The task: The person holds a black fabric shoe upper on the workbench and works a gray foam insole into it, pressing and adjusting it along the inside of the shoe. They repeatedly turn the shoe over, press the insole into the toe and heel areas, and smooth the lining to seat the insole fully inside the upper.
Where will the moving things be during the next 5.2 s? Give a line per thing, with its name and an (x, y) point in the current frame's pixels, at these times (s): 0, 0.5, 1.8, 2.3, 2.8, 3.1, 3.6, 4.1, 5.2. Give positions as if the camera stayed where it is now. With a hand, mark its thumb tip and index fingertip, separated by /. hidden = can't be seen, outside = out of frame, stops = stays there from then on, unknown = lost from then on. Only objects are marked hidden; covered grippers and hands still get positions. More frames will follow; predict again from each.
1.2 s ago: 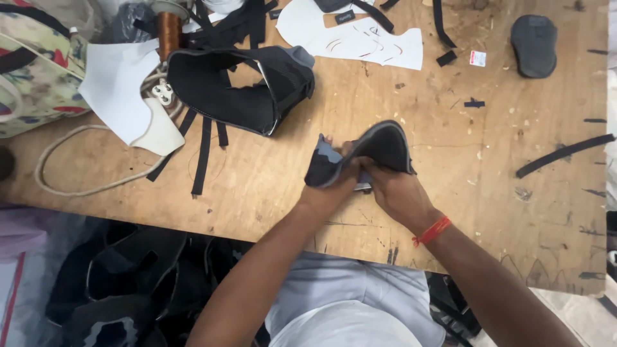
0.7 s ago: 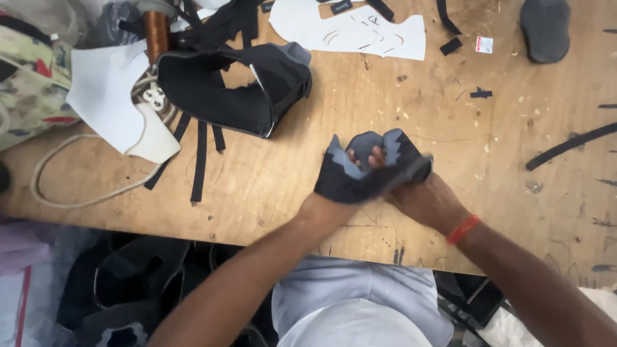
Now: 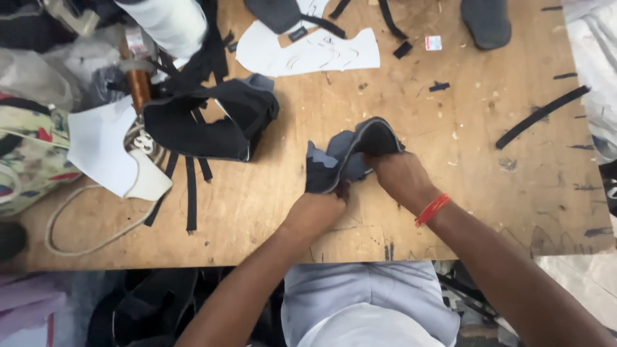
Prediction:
black fabric shoe upper with gray lining: (349, 154) (342, 141) (321, 161) (322, 159) (325, 171) (322, 169) (319, 168) (312, 170) (356, 171)
left hand: (335, 204)/(343, 193) (338, 170)/(342, 165) (336, 164)/(341, 148) (334, 169)/(339, 158) (322, 186)/(324, 160) (325, 186)/(323, 156) (343, 219)/(339, 193) (338, 184)/(328, 161) (326, 181)/(331, 153)
right hand: (376, 167)/(365, 162) (344, 182)/(339, 160) (361, 171)/(354, 168) (357, 180)/(346, 169) (339, 206)/(344, 178) (337, 217)/(334, 178) (320, 194)/(303, 175) (352, 165)/(341, 154) (351, 174)/(335, 150)

